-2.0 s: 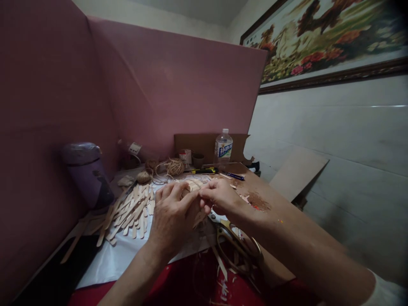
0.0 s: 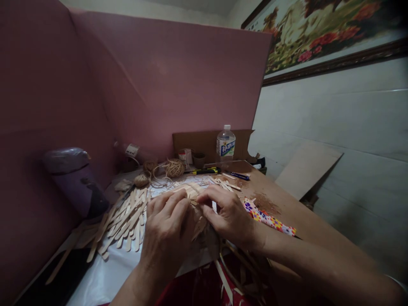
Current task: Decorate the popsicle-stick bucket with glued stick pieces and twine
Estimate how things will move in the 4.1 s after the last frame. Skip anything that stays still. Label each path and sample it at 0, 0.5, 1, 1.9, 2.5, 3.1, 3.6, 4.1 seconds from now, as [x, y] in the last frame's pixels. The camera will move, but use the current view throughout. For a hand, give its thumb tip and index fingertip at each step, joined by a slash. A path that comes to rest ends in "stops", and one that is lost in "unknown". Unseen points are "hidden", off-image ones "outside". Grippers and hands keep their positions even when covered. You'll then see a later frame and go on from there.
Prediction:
left hand: [190, 212]/[193, 207] [193, 213]/[198, 208] stops

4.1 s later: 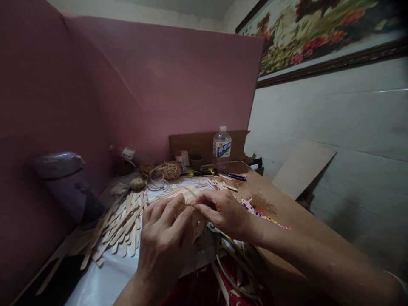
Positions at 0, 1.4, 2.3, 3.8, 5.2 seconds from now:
left hand: [190, 217]/[195, 211] [190, 217]/[194, 213] [185, 211]/[187, 202] [188, 219]/[189, 205] [191, 222]/[191, 207]
right hand: [199, 206]/[197, 211] [202, 207]/[200, 210] [202, 200]/[194, 201] [195, 213]/[192, 216] [193, 214]/[190, 215]

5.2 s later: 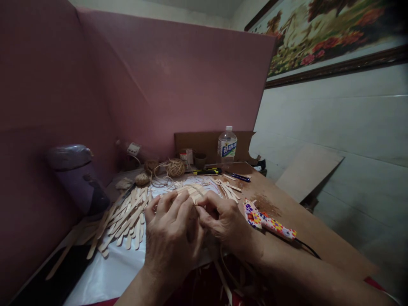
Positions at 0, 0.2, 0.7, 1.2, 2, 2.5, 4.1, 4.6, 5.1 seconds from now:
short piece of twine: hidden [196, 206] [198, 209] [198, 207] [194, 201] [196, 198] [194, 209] [198, 214] [191, 210]
left hand: [196, 218]/[197, 204] [196, 217]/[197, 203] [197, 217]/[196, 203] [198, 216]/[196, 203] [187, 204]/[187, 196] [189, 198]/[186, 196] [192, 212]/[191, 197] [186, 211]/[191, 197] [184, 213]/[190, 198]
right hand: [199, 211]/[196, 212] [202, 210]/[199, 204] [205, 213]/[203, 214] [207, 214]/[206, 216] [204, 205]/[210, 210] [205, 201]/[212, 208] [241, 200]/[244, 206] [212, 217]/[208, 221] [199, 216]/[196, 216]

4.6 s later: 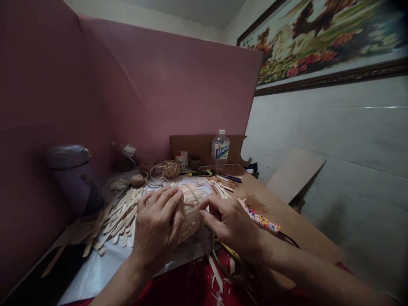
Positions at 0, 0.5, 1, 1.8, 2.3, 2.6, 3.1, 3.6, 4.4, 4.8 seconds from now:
right hand: [205, 212]/[201, 215] [193, 211]/[190, 212] [195, 210]/[191, 211] [199, 203]/[197, 208] [193, 212]/[192, 215] [190, 209]/[191, 212] [194, 211]/[191, 212] [194, 208]/[192, 212] [197, 209]/[195, 213] [193, 211]/[188, 214]

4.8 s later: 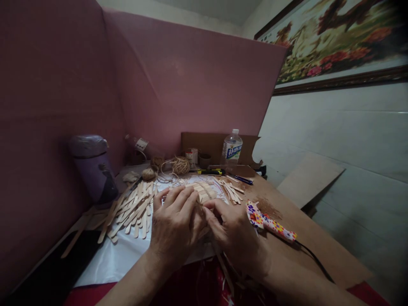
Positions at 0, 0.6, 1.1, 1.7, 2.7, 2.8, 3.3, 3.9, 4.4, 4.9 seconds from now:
right hand: [208, 209]/[202, 211] [210, 211]/[207, 217] [206, 208]/[203, 214] [211, 214]/[204, 212] [209, 207]/[211, 210] [213, 206]/[215, 210] [214, 224]/[208, 219] [217, 219]/[205, 213] [214, 214]/[207, 210] [204, 210]/[206, 216]

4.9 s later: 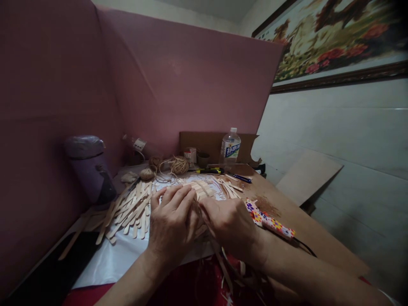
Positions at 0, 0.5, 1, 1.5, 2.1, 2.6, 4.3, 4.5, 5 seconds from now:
right hand: [202, 209]/[204, 215] [210, 211]/[206, 216] [213, 214]/[206, 213] [205, 208]/[205, 216] [209, 210]/[210, 214] [215, 240]/[210, 242] [232, 194]/[227, 202] [236, 200]/[230, 200] [237, 201]/[234, 188]

